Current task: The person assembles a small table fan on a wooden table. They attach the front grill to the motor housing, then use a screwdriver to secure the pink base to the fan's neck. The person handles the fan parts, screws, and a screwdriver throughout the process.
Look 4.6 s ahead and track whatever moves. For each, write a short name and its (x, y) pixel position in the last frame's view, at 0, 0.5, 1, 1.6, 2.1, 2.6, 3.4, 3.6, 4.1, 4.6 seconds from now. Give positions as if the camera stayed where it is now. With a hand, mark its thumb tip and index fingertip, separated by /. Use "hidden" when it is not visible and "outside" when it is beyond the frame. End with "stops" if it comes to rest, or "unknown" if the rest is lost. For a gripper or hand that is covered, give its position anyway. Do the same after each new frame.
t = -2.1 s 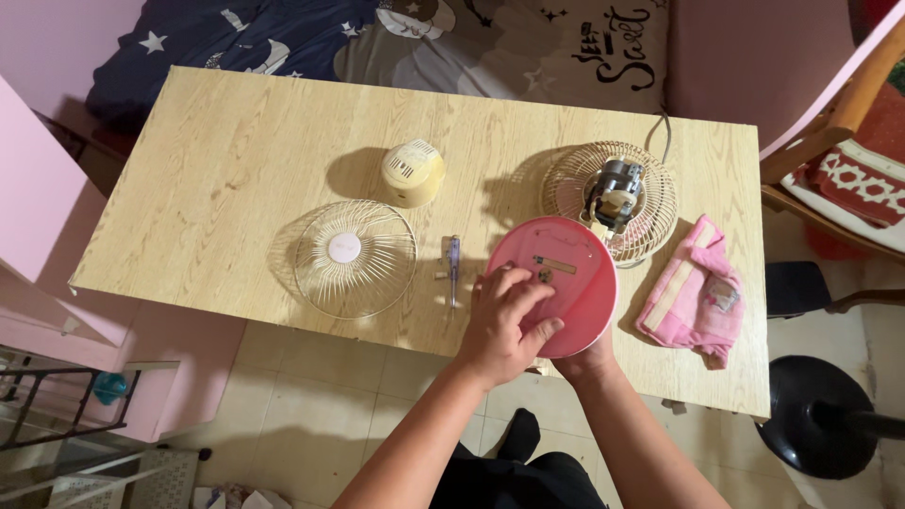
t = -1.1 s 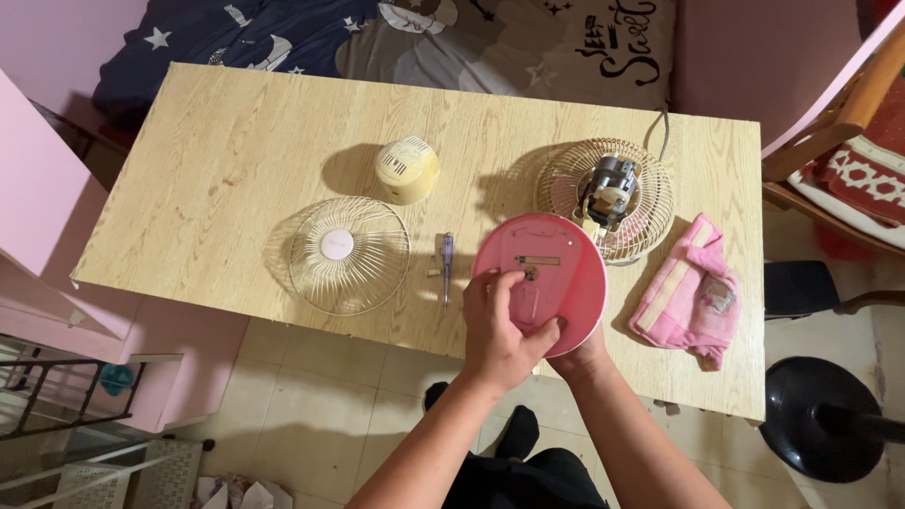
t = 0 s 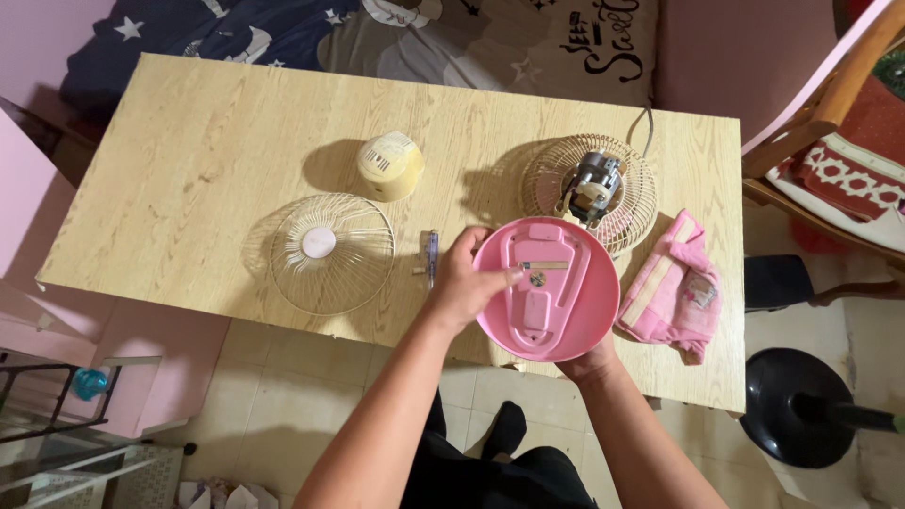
left hand: (523, 269)/(505, 239) (516, 261)/(510, 230) (516, 259)/(510, 227) (416, 248)/(420, 245) (422, 249)/(423, 254) (424, 244)/(425, 250) (508, 239)/(506, 233) (510, 238)/(507, 231) (514, 233)/(515, 225) (516, 227)/(514, 228)
right hand: (571, 278)/(544, 258) (639, 285)/(573, 265) (551, 288)/(557, 275) (557, 294)/(565, 281) (549, 296)/(558, 281) (546, 293)/(554, 278) stops

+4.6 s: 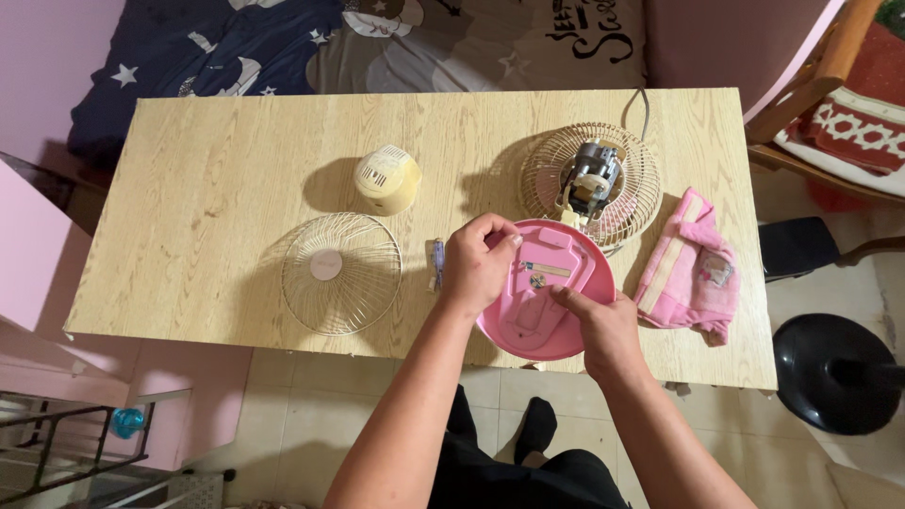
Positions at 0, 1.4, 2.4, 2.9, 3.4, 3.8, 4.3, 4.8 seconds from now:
blue-handled screwdriver: (438, 263) (431, 243) (460, 253) (465, 253) (476, 258) (474, 257) (478, 259) (494, 254)
left hand: (516, 234)/(514, 235) (441, 245)/(428, 247) (462, 254)/(450, 242) (464, 254)/(452, 242) (475, 264)/(466, 243) (477, 260)/(471, 238) (468, 273)/(477, 246) (483, 264)/(483, 241)

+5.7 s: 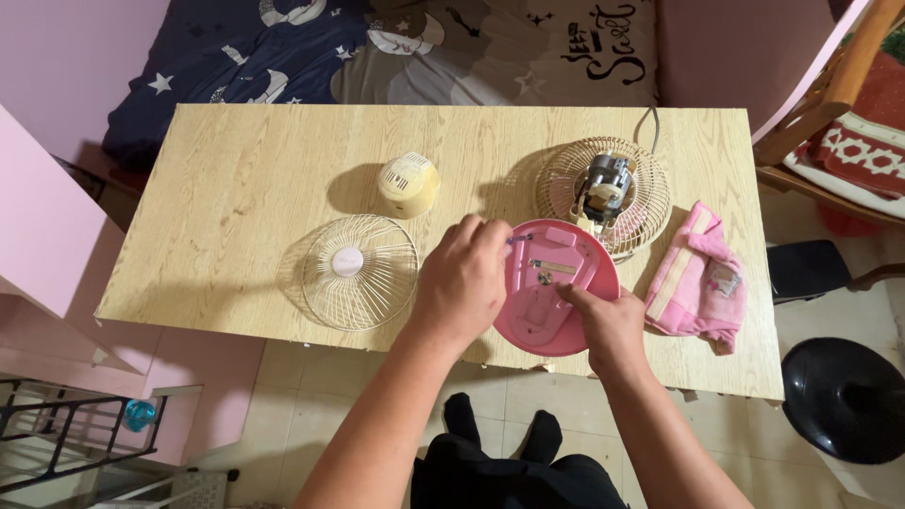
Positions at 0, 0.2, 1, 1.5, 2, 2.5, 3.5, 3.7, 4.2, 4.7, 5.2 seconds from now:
blue-handled screwdriver: (515, 239) (508, 236) (513, 240) (514, 238) (514, 244) (503, 243) (504, 246) (511, 244) (504, 247) (497, 244) (488, 237)
left hand: (506, 241)/(504, 235) (501, 242)/(498, 228) (512, 237)/(498, 235) (514, 239)/(502, 241) (508, 250)/(502, 242) (503, 243)/(490, 240) (502, 245)/(482, 241) (506, 251)/(497, 245) (512, 247)/(496, 248) (508, 246)/(488, 252) (496, 234)/(482, 244)

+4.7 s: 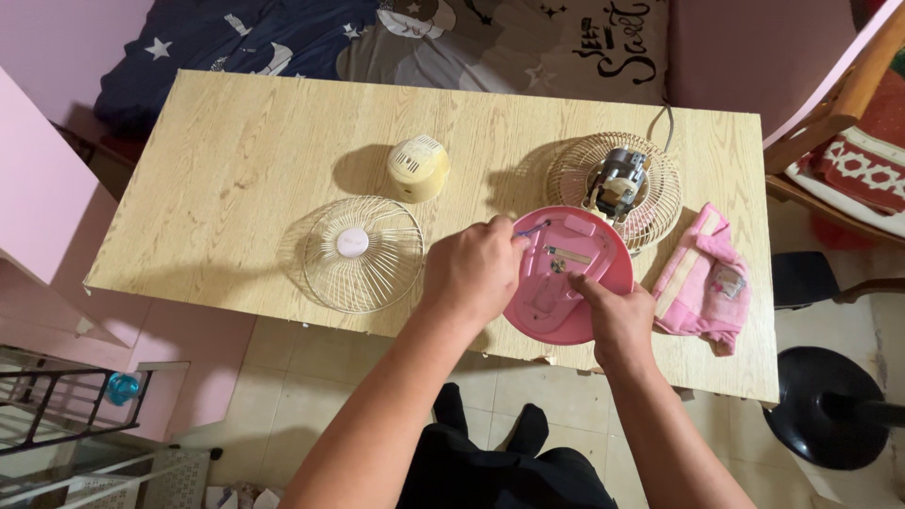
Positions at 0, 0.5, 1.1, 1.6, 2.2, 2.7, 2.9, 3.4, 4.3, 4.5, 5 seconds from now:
blue-handled screwdriver: (525, 232) (515, 225) (483, 244) (466, 238) stops
small metal screw: hidden hidden hidden hidden hidden hidden hidden hidden (580, 246) (601, 250) (608, 248)
left hand: (529, 235)/(506, 240) (517, 223)/(501, 232) (468, 259)/(463, 257) (454, 253)/(451, 244) (467, 265)/(460, 266) (454, 244)/(455, 244) (452, 243)/(454, 245) (449, 232)/(448, 242) (574, 240)/(579, 238) (596, 249)/(600, 244) (601, 247)/(600, 244)

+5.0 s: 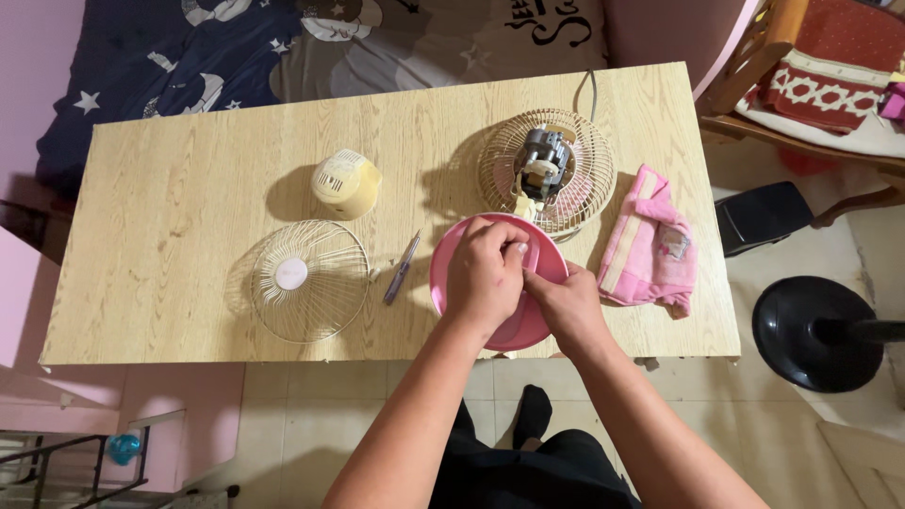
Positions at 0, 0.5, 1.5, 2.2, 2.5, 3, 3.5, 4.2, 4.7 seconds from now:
blue-handled screwdriver: (402, 267) (402, 267) (404, 268) (372, 246) (429, 262) (474, 264) (478, 263) (479, 256) (493, 252)
left hand: (520, 245)/(520, 242) (521, 245)/(509, 248) (393, 295)/(389, 290) (369, 269)/(362, 261) (406, 276)/(403, 260) (457, 280)/(452, 261) (462, 278)/(457, 259) (468, 267)/(459, 257) (492, 266)/(477, 247)

